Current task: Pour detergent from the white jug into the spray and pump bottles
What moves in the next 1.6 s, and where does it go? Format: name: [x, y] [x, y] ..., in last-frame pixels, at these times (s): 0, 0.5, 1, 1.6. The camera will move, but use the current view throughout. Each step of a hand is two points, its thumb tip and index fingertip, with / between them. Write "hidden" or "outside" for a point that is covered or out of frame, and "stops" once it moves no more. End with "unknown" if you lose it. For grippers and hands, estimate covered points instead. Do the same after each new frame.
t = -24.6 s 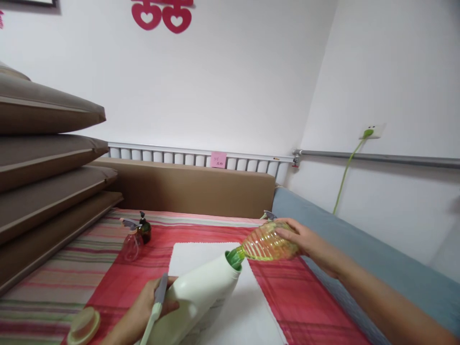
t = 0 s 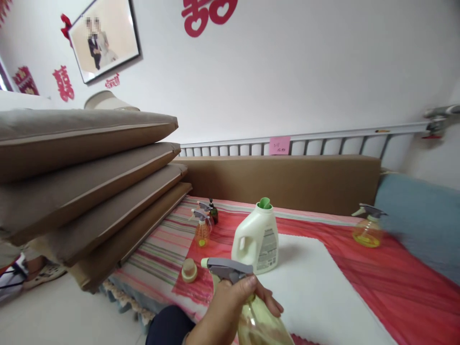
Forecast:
yellow translucent spray bottle: [260, 325] [261, 332] outside [274, 338]
grey and pale green trigger spray head: [226, 270] [218, 264] [229, 267] [223, 263]
left hand: [254, 273]/[266, 301] [243, 264]/[255, 287] [254, 275]/[265, 300] [248, 267]/[256, 289]

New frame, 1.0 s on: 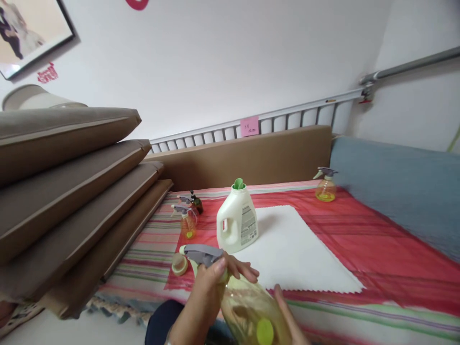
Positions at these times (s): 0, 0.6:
left hand: [225, 257]/[237, 277] [222, 250]/[230, 269]
right hand: [273, 285]/[237, 298] [271, 305]/[232, 290]

